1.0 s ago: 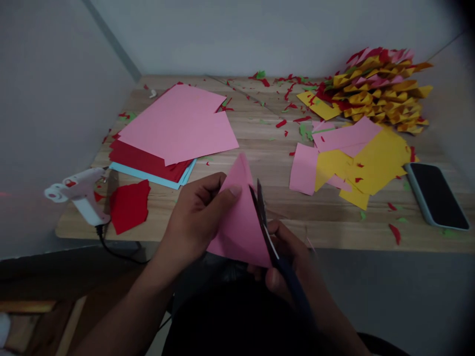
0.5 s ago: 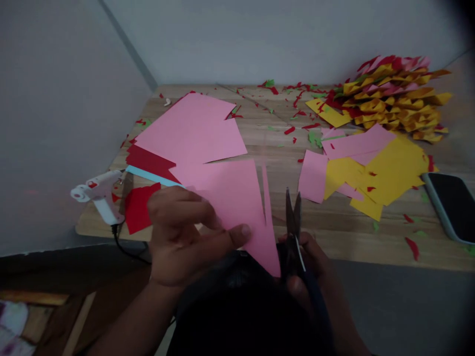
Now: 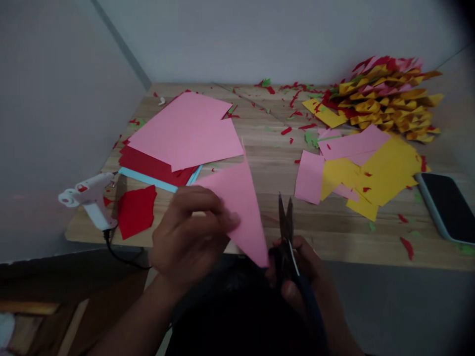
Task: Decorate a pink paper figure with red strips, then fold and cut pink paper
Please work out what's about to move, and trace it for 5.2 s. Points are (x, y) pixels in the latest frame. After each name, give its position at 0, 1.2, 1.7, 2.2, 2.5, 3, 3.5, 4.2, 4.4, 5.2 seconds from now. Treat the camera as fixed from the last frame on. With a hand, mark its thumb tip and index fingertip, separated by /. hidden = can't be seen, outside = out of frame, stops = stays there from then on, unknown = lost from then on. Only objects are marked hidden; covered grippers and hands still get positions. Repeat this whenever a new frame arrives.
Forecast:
folded pink paper triangle: (239, 205) (248, 256) (254, 283) (253, 284) (251, 278) (254, 272) (251, 279) (257, 292) (257, 292) (256, 286)
scissors with dark blue handles: (291, 257) (291, 287) (284, 283) (280, 283) (278, 280) (277, 280) (276, 280) (280, 284) (281, 284) (278, 280)
left hand: (235, 219)/(235, 229) (244, 202)/(237, 218) (259, 220)/(256, 239) (262, 223)/(257, 243) (258, 219)/(248, 245) (253, 213)/(239, 246) (251, 211)/(251, 233) (254, 221)/(243, 254) (257, 221)/(242, 255) (258, 215)/(259, 245)
right hand: (278, 284)/(276, 256) (301, 354)/(277, 289) (271, 321)/(268, 281) (263, 322)/(267, 282) (257, 312)/(261, 282) unknown

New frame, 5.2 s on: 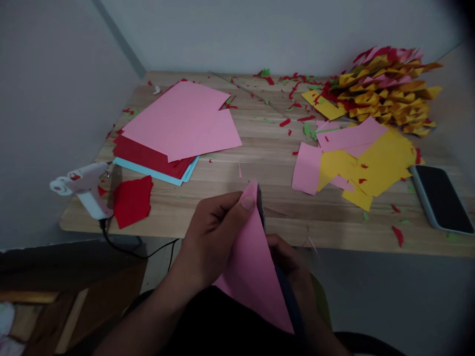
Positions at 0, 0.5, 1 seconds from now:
folded pink paper triangle: (252, 265) (251, 268) (252, 279)
left hand: (255, 198)/(256, 228) (253, 200)/(253, 229) (262, 205)/(258, 240)
right hand: (256, 263)/(252, 254) (258, 264)/(252, 256) (266, 254)/(259, 258)

